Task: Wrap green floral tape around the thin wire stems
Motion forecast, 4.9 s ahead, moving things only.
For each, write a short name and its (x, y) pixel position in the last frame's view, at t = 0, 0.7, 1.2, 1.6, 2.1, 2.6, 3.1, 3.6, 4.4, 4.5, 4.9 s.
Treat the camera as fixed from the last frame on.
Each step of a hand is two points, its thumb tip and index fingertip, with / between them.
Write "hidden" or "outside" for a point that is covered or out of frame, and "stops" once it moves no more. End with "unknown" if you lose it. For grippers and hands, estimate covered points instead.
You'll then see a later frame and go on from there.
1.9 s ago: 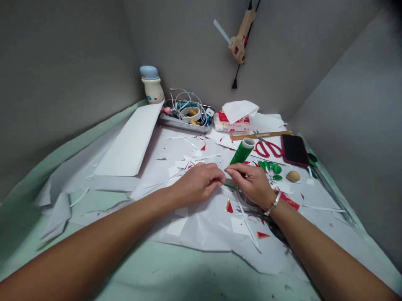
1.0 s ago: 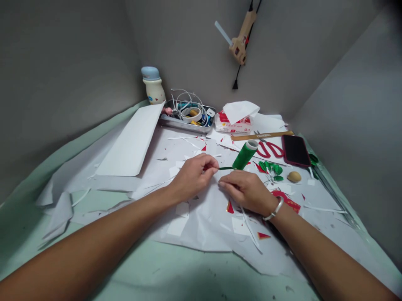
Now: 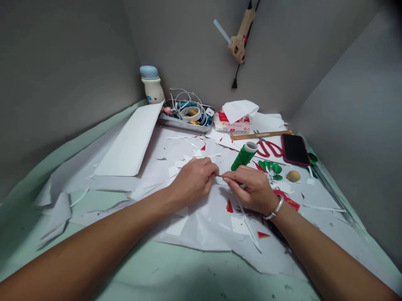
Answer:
thin green-wrapped wire stem: (222, 176) (221, 169) (229, 176) (223, 182) (220, 171) (227, 173) (227, 187) (222, 169) (222, 172) (220, 172) (227, 187)
left hand: (211, 176)/(217, 178) (211, 170)/(215, 173) (219, 175)/(223, 179) (214, 180)/(219, 183) (210, 172)/(215, 174) (218, 173)/(222, 176) (216, 182)/(222, 187) (212, 169)/(217, 172) (212, 174)/(215, 178) (211, 173)/(214, 177) (218, 185)/(221, 188)
right hand: (228, 181)/(222, 182) (222, 188)/(219, 191) (229, 175)/(224, 177) (227, 180)/(221, 181) (222, 191)/(218, 192) (225, 180)/(220, 182) (231, 173)/(225, 175) (221, 189)/(219, 192) (224, 187)/(223, 191) (222, 192)/(221, 195) (230, 172)/(225, 175)

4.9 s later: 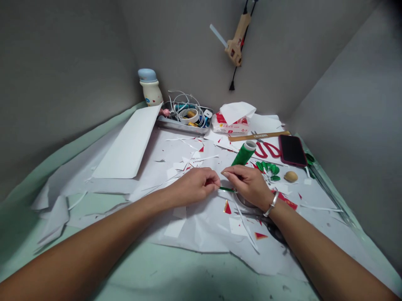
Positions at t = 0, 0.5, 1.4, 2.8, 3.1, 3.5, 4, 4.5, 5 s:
thin green-wrapped wire stem: (224, 188) (220, 184) (227, 187) (227, 183) (218, 172) (227, 181) (223, 188) (218, 175) (226, 180)
left hand: (215, 187)/(219, 190) (211, 182)/(215, 185) (218, 184)/(222, 188) (217, 181)/(222, 184) (209, 173)/(213, 176) (217, 180)/(221, 183) (214, 184)/(218, 188) (209, 175)/(213, 178) (217, 179)/(221, 182)
right hand: (227, 174)/(222, 177) (225, 182)/(219, 183) (228, 173)/(223, 175) (228, 172)/(224, 175) (220, 191)/(216, 192) (227, 175)/(222, 177) (228, 176)/(222, 178) (220, 192)/(215, 193) (225, 180)/(219, 181)

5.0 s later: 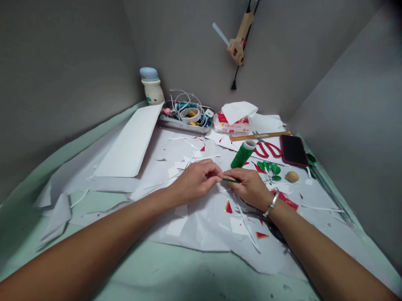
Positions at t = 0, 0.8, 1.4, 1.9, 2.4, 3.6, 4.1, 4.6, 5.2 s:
thin green-wrapped wire stem: (227, 180) (227, 175) (228, 184) (220, 177) (222, 169) (226, 188) (220, 176) (224, 168) (226, 172)
left hand: (219, 178)/(222, 181) (217, 175)/(221, 177) (218, 181)/(222, 183) (213, 176)/(217, 179) (213, 169)/(216, 172) (217, 184)/(221, 188) (210, 175)/(215, 178) (215, 170)/(217, 172) (218, 173)/(220, 175)
right hand: (226, 179)/(221, 181) (226, 178)/(221, 181) (231, 172)/(226, 173) (226, 183)/(220, 184) (222, 190)/(218, 192) (231, 172)/(226, 173) (223, 189)/(218, 189) (225, 181)/(220, 183) (227, 177)/(222, 179)

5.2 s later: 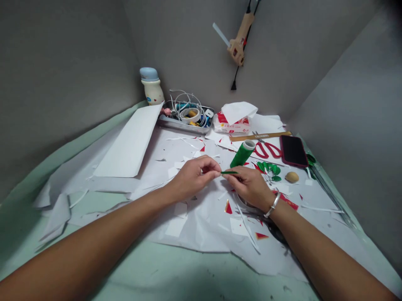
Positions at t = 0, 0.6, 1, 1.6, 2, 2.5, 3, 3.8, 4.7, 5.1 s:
thin green-wrapped wire stem: (226, 172) (229, 183) (222, 175) (221, 168) (228, 186) (224, 169) (220, 168) (221, 169) (219, 177) (227, 185)
left hand: (218, 173)/(220, 176) (220, 180)/(223, 184) (211, 175)/(215, 177) (211, 170)/(214, 173) (217, 183)/(221, 186) (217, 172)/(219, 172) (210, 169)/(215, 171) (211, 170)/(215, 172) (211, 177)/(217, 179) (218, 181)/(222, 185)
right hand: (227, 177)/(222, 179) (231, 172)/(225, 174) (222, 191)/(218, 191) (222, 191)/(218, 192) (228, 173)/(224, 177) (224, 181)/(214, 177) (221, 189)/(218, 189) (222, 189)/(220, 193) (225, 185)/(221, 186) (228, 175)/(224, 180)

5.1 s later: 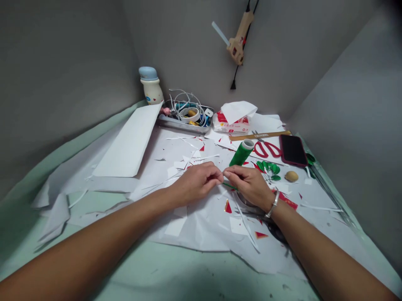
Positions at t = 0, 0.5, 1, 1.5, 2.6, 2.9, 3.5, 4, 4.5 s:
thin green-wrapped wire stem: (227, 185) (219, 171) (219, 180) (220, 168) (227, 186) (221, 168) (225, 171) (227, 187) (220, 176)
left hand: (218, 180)/(222, 184) (209, 171)/(213, 174) (211, 180)/(215, 182) (210, 170)/(214, 172) (216, 183)/(220, 186) (211, 169)/(214, 171) (215, 171)/(218, 174) (216, 183)/(221, 186) (210, 176)/(215, 178)
right hand: (227, 174)/(223, 180) (220, 190)/(217, 191) (224, 184)/(218, 184) (220, 191)/(218, 194) (231, 170)/(226, 173) (220, 190)/(218, 192) (225, 182)/(221, 186) (232, 171)/(227, 173) (222, 189)/(217, 189)

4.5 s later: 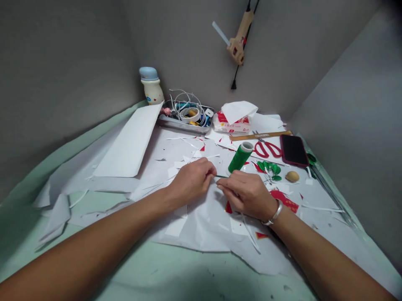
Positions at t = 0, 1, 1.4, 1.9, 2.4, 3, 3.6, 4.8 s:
thin green-wrapped wire stem: (220, 176) (228, 184) (221, 173) (228, 180) (223, 171) (222, 171) (221, 171) (227, 187)
left hand: (211, 176)/(215, 178) (217, 182)/(222, 185) (210, 173)/(216, 175) (219, 177)/(224, 179) (214, 173)/(218, 167) (211, 174)/(216, 176) (212, 173)/(216, 176) (216, 185)/(221, 188)
right hand: (223, 189)/(218, 189) (230, 173)/(225, 177) (222, 190)/(219, 191) (226, 175)/(222, 178) (220, 186)/(216, 188) (220, 188)/(218, 191) (219, 190)/(219, 193) (232, 173)/(225, 175)

